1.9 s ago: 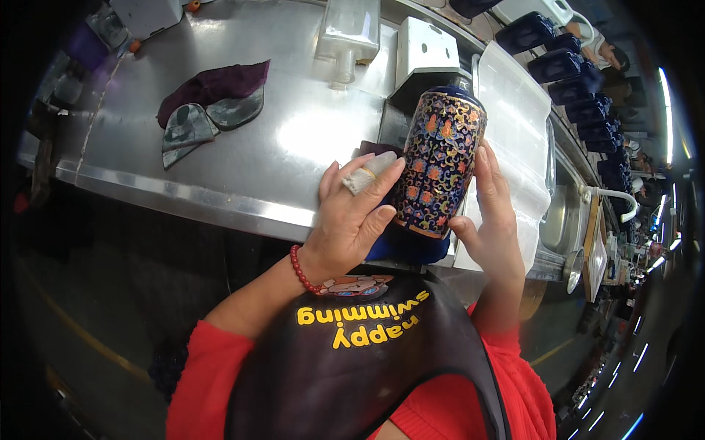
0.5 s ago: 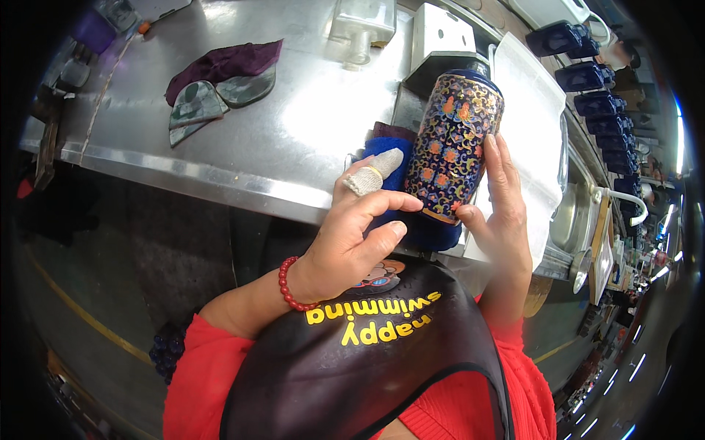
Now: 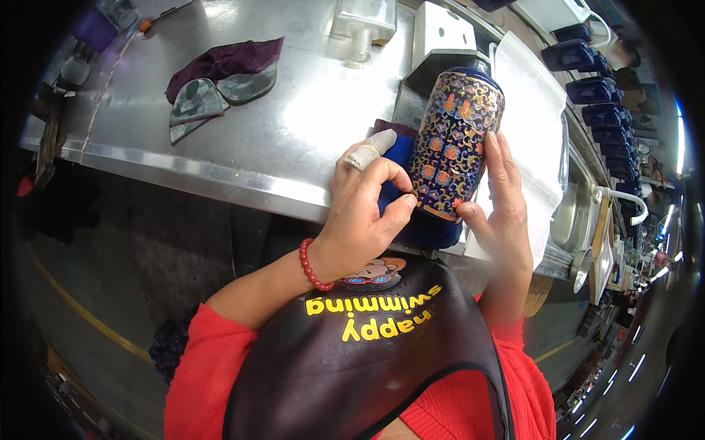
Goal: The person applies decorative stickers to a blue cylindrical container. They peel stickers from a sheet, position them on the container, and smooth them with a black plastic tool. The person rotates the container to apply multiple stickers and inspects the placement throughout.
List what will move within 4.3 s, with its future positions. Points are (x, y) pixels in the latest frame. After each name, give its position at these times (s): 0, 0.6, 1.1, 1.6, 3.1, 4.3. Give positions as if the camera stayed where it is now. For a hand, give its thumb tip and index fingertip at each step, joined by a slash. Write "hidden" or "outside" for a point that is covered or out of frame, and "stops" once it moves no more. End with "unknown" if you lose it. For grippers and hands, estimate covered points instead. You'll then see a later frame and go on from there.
left hand: (408, 203)/(402, 186) (410, 201)/(399, 177) (422, 232)/(418, 155) (437, 224)/(450, 158) (416, 219)/(423, 128) (425, 205)/(402, 102)
right hand: (448, 205)/(487, 133) (448, 205)/(486, 133) (464, 199)/(498, 137) (461, 198)/(493, 138) (443, 220)/(491, 155) (406, 256)/(434, 227)

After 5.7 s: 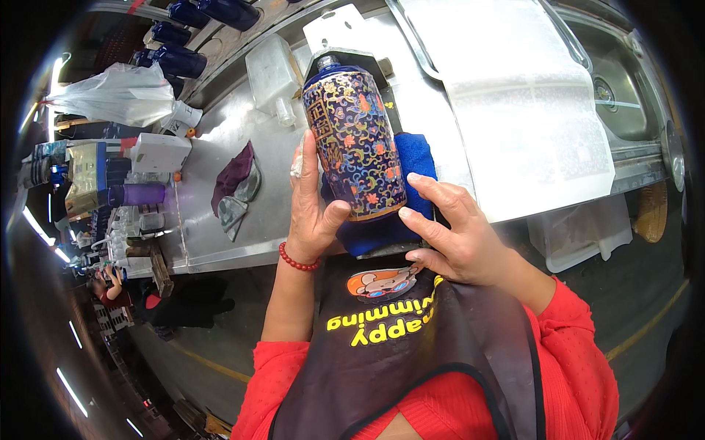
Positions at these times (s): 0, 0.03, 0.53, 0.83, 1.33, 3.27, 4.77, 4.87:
right hand: (413, 254)/(401, 208) (413, 254)/(401, 208) (419, 247)/(404, 206) (411, 233)/(398, 186) (421, 201)/(405, 178) (405, 195)/(387, 133) (394, 168)/(373, 78) (395, 170)/(371, 78)

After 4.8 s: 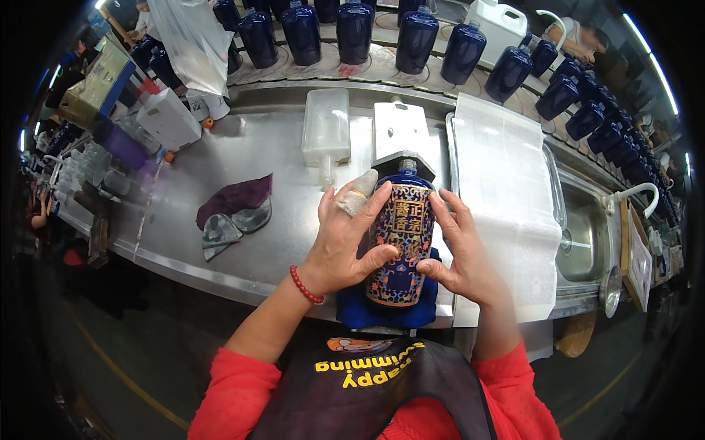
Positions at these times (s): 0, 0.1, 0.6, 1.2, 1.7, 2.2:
left hand: (399, 256)/(386, 188) (399, 257)/(387, 187) (393, 283)/(388, 185) (388, 284)/(389, 182) stops
right hand: (414, 269)/(432, 196) (413, 270)/(430, 195) (415, 294)/(432, 193) stops

